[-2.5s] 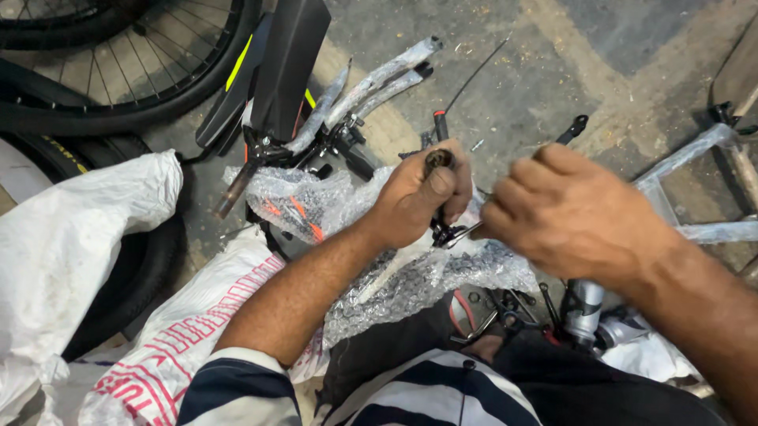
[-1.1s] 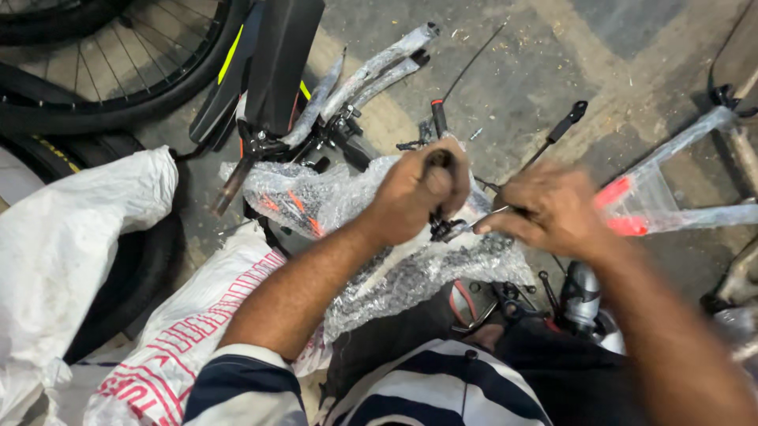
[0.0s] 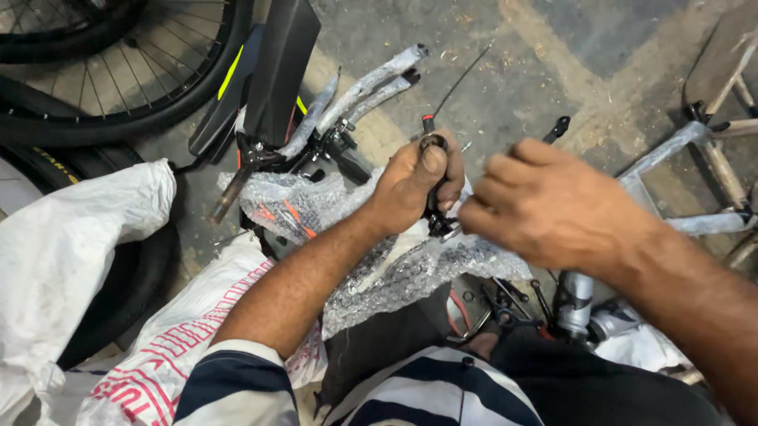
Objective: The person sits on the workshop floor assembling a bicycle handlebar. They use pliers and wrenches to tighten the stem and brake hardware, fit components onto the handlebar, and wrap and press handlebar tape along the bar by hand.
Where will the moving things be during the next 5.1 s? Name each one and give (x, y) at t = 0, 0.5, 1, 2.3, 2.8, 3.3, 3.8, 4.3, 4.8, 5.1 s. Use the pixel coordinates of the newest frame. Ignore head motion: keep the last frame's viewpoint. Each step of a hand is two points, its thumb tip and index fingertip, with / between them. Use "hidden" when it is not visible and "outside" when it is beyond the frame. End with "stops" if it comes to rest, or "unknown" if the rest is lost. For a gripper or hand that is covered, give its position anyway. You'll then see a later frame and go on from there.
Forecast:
bubble-wrapped bicycle fork: (435, 219) (442, 214) (428, 224) (458, 215) (451, 218) (456, 204) (446, 225) (452, 218) (433, 212) (436, 214)
small steel wrench: (459, 228) (452, 241) (464, 230) hidden (468, 214) (476, 220) (482, 225) (476, 224) (464, 218) (481, 215)
left hand: (432, 158)/(447, 177) (462, 154)/(463, 177) (439, 182)/(454, 197) (463, 166)/(467, 188) (484, 158)/(479, 181) (492, 166)/(491, 175) (461, 176)/(468, 192) (461, 155)/(470, 180) (443, 164)/(463, 186) (422, 146)/(447, 178)
right hand: (509, 227)/(504, 214) (466, 274)/(466, 238) (453, 223)/(467, 215) (475, 237)/(490, 228) (502, 213)/(524, 220) (502, 243)/(513, 233) (478, 235)/(487, 226) (504, 220)/(516, 201) (456, 214)/(473, 204) (496, 228)/(529, 198)

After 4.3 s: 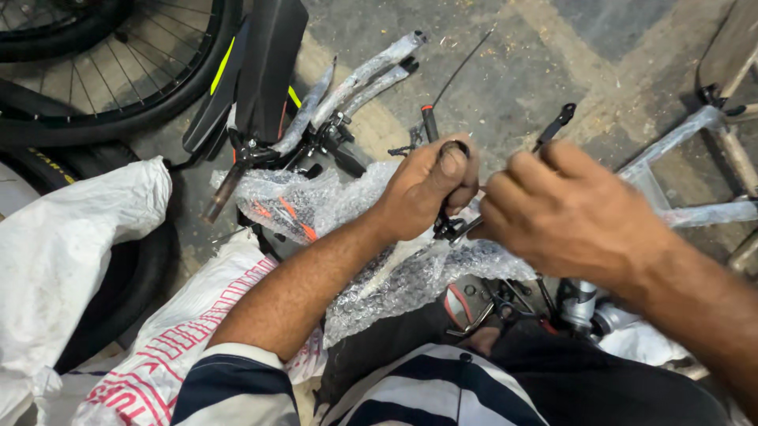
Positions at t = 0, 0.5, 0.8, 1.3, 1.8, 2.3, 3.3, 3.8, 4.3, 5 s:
bubble-wrapped bicycle fork: (444, 222) (425, 216) (427, 219) (431, 215) (432, 220) (433, 217) (441, 222) (434, 221) (434, 229) (433, 228)
small steel wrench: (471, 226) (459, 219) (478, 215) (469, 217) (464, 210) (496, 200) (474, 212) stops
left hand: (452, 158)/(464, 181) (433, 167)/(457, 188) (411, 148)/(440, 180) (433, 148)/(450, 175) (434, 160)/(453, 185) (425, 142)/(450, 172) (442, 156)/(464, 183) (437, 161)/(458, 183) (441, 187)/(461, 203) (436, 175)/(461, 194)
right hand: (500, 222)/(514, 203) (450, 216)/(469, 204) (493, 229)/(528, 197) (458, 213)/(483, 200) (477, 223)/(511, 184) (496, 223)/(528, 188) (494, 223)/(520, 186) (464, 230)/(503, 211) (475, 237)/(508, 205) (475, 228)/(503, 187)

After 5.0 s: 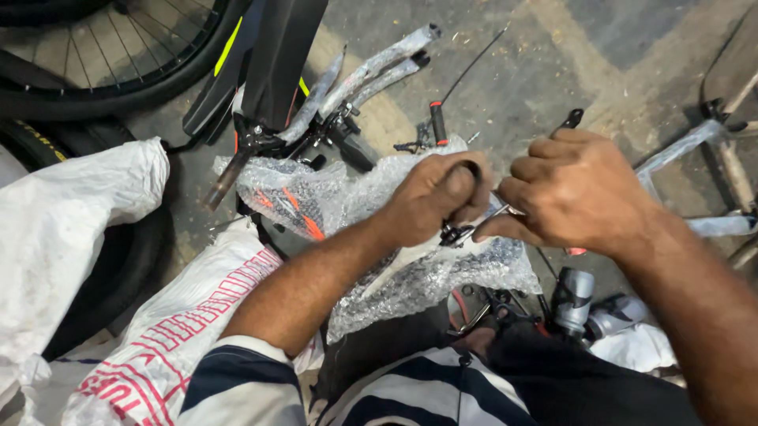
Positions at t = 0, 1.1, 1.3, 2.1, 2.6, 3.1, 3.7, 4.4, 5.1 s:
bubble-wrapped bicycle fork: (450, 231) (452, 232) (453, 226) (464, 234) (460, 256) (461, 265) (441, 270) (301, 276) (308, 281)
small steel wrench: (491, 217) (493, 225) (484, 223) (490, 222) (553, 231) (498, 268) (494, 256) hidden hidden
silver open-ended spanner: (394, 267) (394, 267) (394, 267) (394, 267) (394, 267) (394, 267) (394, 267) (394, 267) (371, 290)
left hand: (460, 176)/(479, 197) (469, 197)/(478, 215) (470, 166)/(480, 191) (481, 176)/(490, 201) (559, 203)/(523, 190) (552, 192)/(523, 186) (522, 192)/(516, 202) (297, 214)/(282, 225) (318, 240)/(305, 245)
right hand: (488, 231)/(518, 192) (487, 244)/(521, 210) (469, 235)/(492, 217) (474, 230)/(501, 218) (573, 247)/(597, 232) (533, 274)/(531, 263) (494, 271)/(529, 250) (443, 289)/(455, 280) (374, 317)/(374, 305)

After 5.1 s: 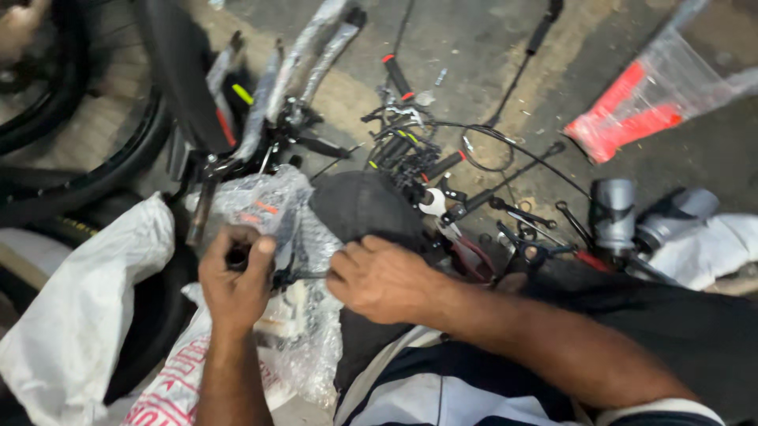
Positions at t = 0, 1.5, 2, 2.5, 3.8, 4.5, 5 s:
bubble-wrapped bicycle fork: (272, 282) (234, 251) hidden hidden hidden hidden hidden
paper-wrapped handlebar with stem: hidden hidden hidden hidden (493, 164) (482, 173) (393, 219)
left hand: (268, 240)/(261, 249) (250, 220)/(244, 217) unknown
right hand: (348, 298)/(346, 285) (475, 234)/(486, 227) outside outside (636, 248)/(676, 202) (606, 222)/(604, 218) (405, 251)/(409, 209)

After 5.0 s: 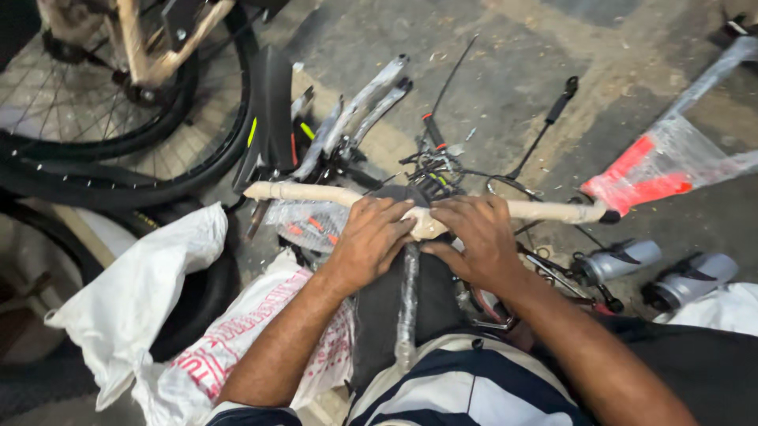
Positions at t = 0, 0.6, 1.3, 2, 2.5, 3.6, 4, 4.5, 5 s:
paper-wrapped handlebar with stem: (424, 220) (410, 227) (412, 228) (411, 245) (419, 247) (417, 247) (417, 244) (417, 247) (411, 246)
left hand: (408, 242)/(411, 219) (401, 233)/(395, 228) (398, 228)/(387, 216) (407, 243)/(403, 231) (401, 244)/(385, 217) (403, 249)/(395, 226) (391, 245)/(389, 229) stops
right hand: (431, 250)/(439, 211) (421, 228)/(422, 225) (416, 216)/(428, 218) (413, 236)/(424, 235) (425, 245)/(434, 232) (425, 236)/(451, 244) (437, 255)/(436, 244) (430, 263)/(447, 249) (425, 248)/(440, 246)

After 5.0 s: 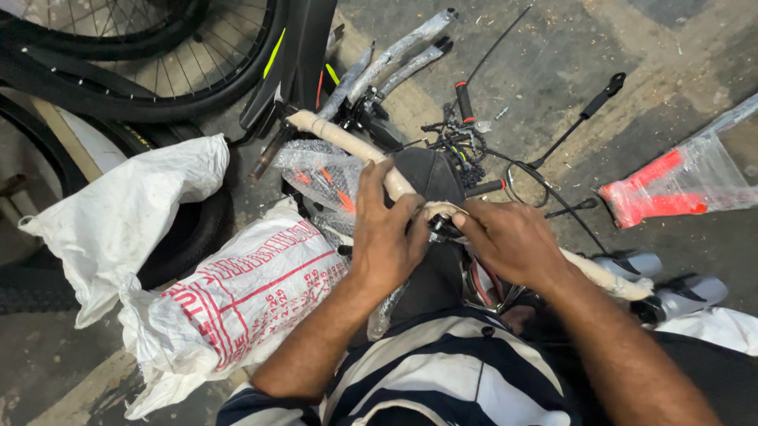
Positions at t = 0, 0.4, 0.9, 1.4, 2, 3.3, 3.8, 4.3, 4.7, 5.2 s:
paper-wrapped handlebar with stem: (441, 217) (438, 212) (447, 212) (447, 216) (481, 212) (490, 149) (507, 156) (459, 150) stops
strip of beige wrapping paper: hidden hidden hidden hidden (534, 210) (665, 408) stops
left hand: (424, 216)/(420, 199) (419, 205)/(419, 193) (425, 222)/(433, 206) (423, 232)/(430, 208) (490, 236)/(507, 201) (506, 144)/(494, 153) (525, 153)/(503, 156) (477, 144)/(458, 152) (462, 126)/(455, 146) (468, 132)/(461, 149)
right hand: (455, 221)/(469, 222) (453, 217)/(462, 212) (460, 204)/(479, 194) (466, 222)/(487, 208) (533, 233)/(555, 206) (536, 259)/(547, 248) outside outside outside outside

